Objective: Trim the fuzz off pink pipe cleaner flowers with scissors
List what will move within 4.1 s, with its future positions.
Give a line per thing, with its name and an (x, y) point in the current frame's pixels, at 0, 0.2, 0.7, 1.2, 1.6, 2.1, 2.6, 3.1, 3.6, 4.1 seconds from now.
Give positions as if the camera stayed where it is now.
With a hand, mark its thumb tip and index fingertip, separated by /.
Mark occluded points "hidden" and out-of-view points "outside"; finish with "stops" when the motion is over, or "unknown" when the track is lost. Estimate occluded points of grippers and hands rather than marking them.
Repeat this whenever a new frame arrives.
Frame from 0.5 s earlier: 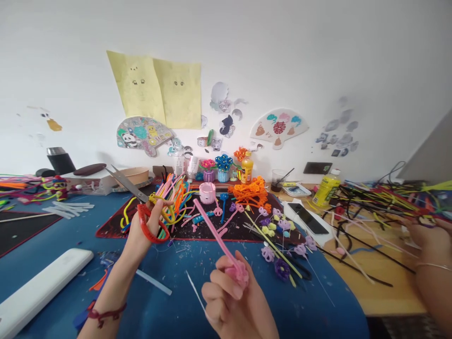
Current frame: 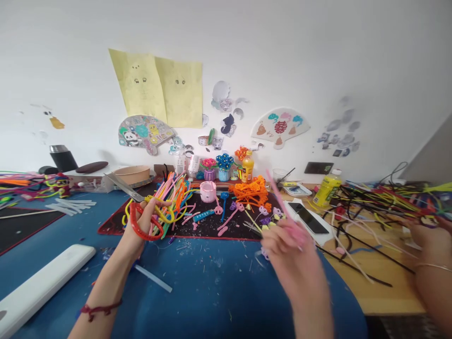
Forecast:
red and yellow handled scissors: (141, 202) (141, 200) (142, 202) (160, 206) (165, 205) (141, 206) (185, 216) (211, 214) (213, 222) (214, 222)
pink pipe cleaner flower: (295, 229) (219, 200) (205, 213) (211, 217) (217, 219) (223, 218) (227, 208) (232, 206) (235, 210) (235, 215)
left hand: (160, 197)/(168, 204) (160, 197)/(169, 202) (159, 200)/(170, 203) (178, 204)/(187, 210) (182, 204)/(191, 208) (162, 206)/(161, 211) (195, 221)/(189, 222) (213, 224)/(209, 221) (212, 233)/(209, 225) (212, 232)/(207, 232)
right hand: (287, 222)/(295, 239) (225, 189)/(224, 204) (207, 202)/(201, 211) (216, 207)/(213, 223) (219, 210)/(220, 225) (226, 206)/(220, 214) (234, 202)/(227, 199) (236, 206)/(233, 200) (235, 214)/(236, 207) (236, 216)/(234, 207)

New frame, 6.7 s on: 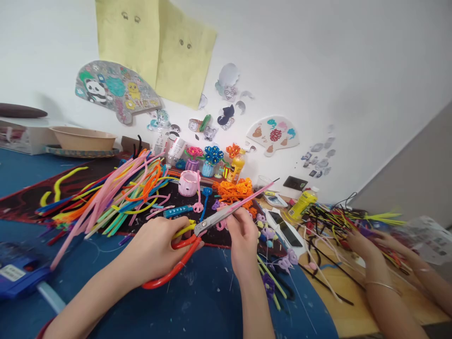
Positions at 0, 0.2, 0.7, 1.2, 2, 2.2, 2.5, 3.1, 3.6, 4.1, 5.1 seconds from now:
pink pipe cleaner flower: (223, 221) (223, 221) (224, 222) (221, 222) (218, 223) (220, 225) (220, 226) (217, 228) (216, 226) (217, 228) (218, 233)
right hand: (228, 214)/(224, 212) (229, 213)/(224, 212) (229, 214)/(225, 214) (226, 214)/(222, 216) (223, 216)/(218, 217) (229, 214)/(224, 214) (229, 214)/(224, 217) (227, 216)/(222, 219) (226, 217)/(224, 225) (228, 217)/(228, 227) (236, 214)/(231, 218)

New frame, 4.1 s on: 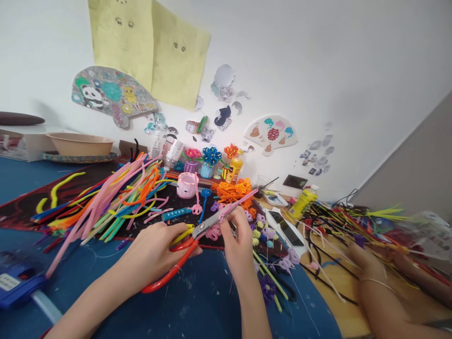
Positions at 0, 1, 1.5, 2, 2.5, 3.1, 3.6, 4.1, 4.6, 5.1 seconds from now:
pink pipe cleaner flower: (214, 230) (216, 235) (213, 235) (210, 237) (209, 238) (215, 239) (210, 247) (203, 247) (207, 231) (207, 231)
right hand: (225, 218)/(225, 228) (233, 215)/(228, 219) (230, 215)/(224, 219) (226, 216)/(220, 220) (224, 218)/(218, 222) (232, 216)/(227, 219) (228, 216)/(225, 220) (223, 218)/(221, 224) (223, 219)/(217, 223) (223, 218)/(217, 222)

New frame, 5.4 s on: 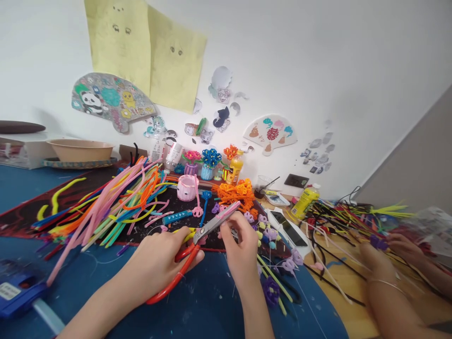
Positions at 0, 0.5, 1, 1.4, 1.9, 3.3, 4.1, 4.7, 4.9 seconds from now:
pink pipe cleaner flower: (205, 236) (205, 238) (205, 239) (204, 239) (203, 232) (205, 241) (205, 242) (205, 245) (205, 246)

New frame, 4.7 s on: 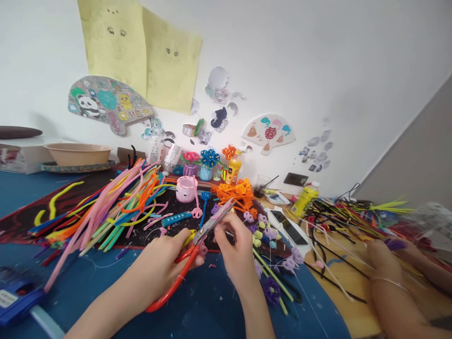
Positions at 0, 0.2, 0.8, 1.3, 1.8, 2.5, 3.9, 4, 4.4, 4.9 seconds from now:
red and yellow handled scissors: (198, 236) (197, 236) (197, 238) (198, 238) (167, 233) hidden (162, 196) (160, 192) (169, 200) (190, 217)
pink pipe cleaner flower: (203, 247) (204, 248) (201, 247) (202, 243) (203, 246) (204, 272) (202, 275) (207, 279) (210, 256) (251, 235)
left hand: (198, 253)/(189, 256) (193, 256)/(187, 255) (199, 254)/(185, 259) (198, 256)/(184, 261) (165, 250)/(155, 239) unknown
right hand: (218, 224)/(213, 229) (217, 225)/(213, 231) (217, 226)/(214, 234) (218, 224)/(215, 234) (231, 217)/(230, 222) (223, 225)/(224, 231) (189, 251)/(188, 265) (193, 255)/(193, 271) (219, 227)/(215, 242) (251, 210)/(253, 221)

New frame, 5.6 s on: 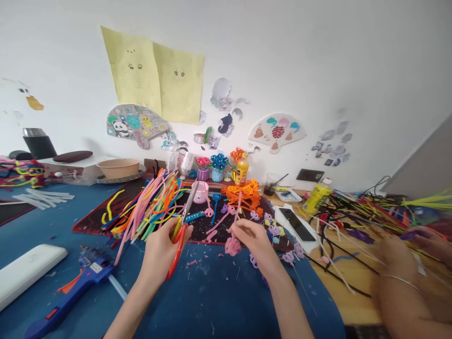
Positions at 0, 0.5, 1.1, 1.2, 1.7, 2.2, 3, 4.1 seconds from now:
red and yellow handled scissors: (184, 218) (192, 218) (191, 220) (189, 225) (172, 207) (191, 233) (180, 205) (187, 196)
pink pipe cleaner flower: (232, 244) (212, 253) (214, 241) (215, 240) (217, 237) (212, 229) (217, 239) (214, 244)
left hand: (194, 233)/(186, 231) (214, 227)/(203, 220) (212, 226)/(201, 221) (210, 227)/(200, 223) (205, 216)/(195, 212) (211, 228)/(200, 225) (213, 214)/(199, 211) (213, 211)/(204, 213)
right hand: (232, 226)/(231, 234) (209, 237)/(210, 238) (214, 243)/(210, 230) (214, 243)/(211, 227) (217, 240)/(214, 218) (214, 228)/(204, 224) (220, 250)/(209, 229) (225, 232)/(213, 231)

